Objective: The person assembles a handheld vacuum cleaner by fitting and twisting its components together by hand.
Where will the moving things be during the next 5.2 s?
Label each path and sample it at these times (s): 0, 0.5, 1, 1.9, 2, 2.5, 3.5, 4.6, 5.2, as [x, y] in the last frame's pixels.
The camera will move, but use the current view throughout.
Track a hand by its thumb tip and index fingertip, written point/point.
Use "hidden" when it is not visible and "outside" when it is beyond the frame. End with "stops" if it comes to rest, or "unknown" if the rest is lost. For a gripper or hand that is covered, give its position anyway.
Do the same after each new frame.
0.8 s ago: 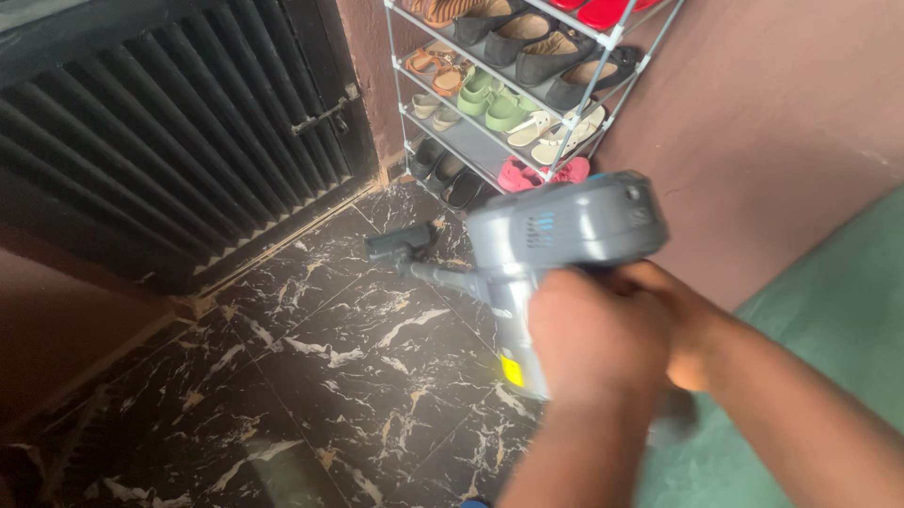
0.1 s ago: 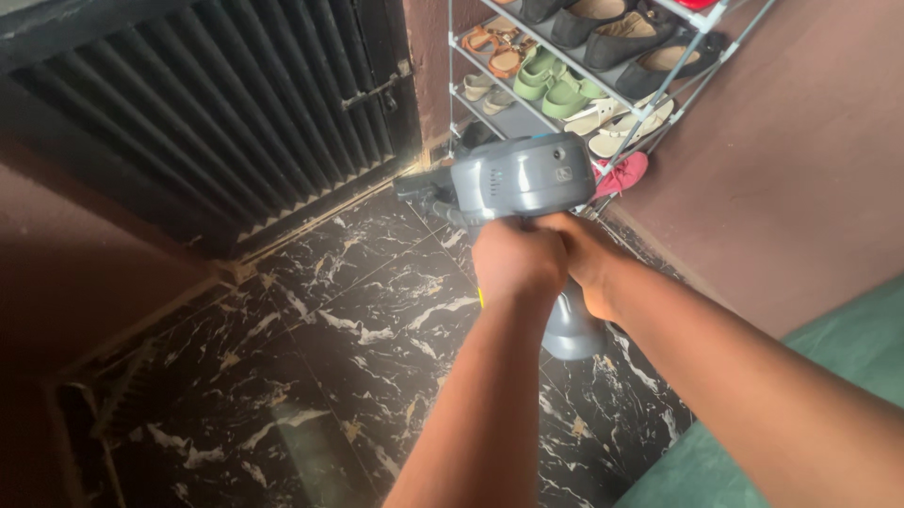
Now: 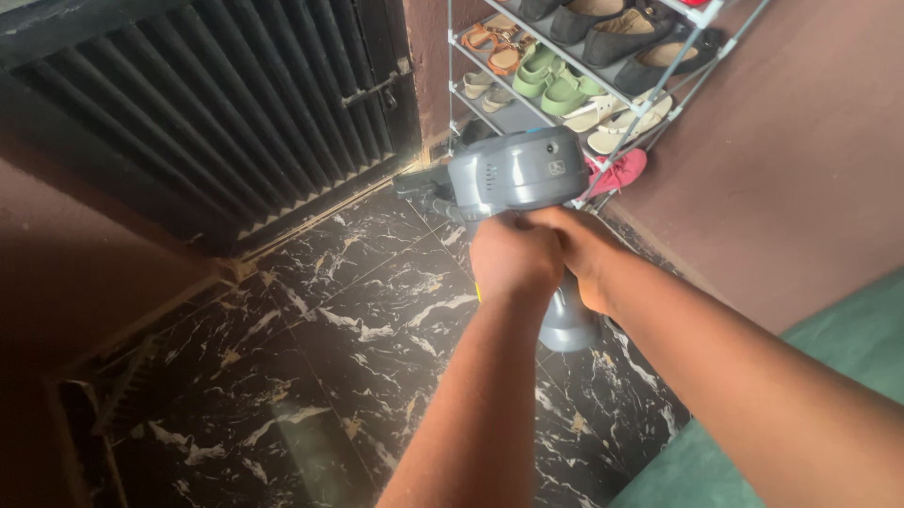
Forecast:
gray cordless stick vacuum cleaner: [511, 189] [488, 269] [509, 464] outside outside hidden hidden outside outside
left hand: [538, 235]/[531, 227] [502, 316]/[497, 304] outside/[510, 497] outside outside unknown
right hand: [519, 219]/[506, 234] [497, 301]/[485, 292] outside/[489, 488] outside outside unknown

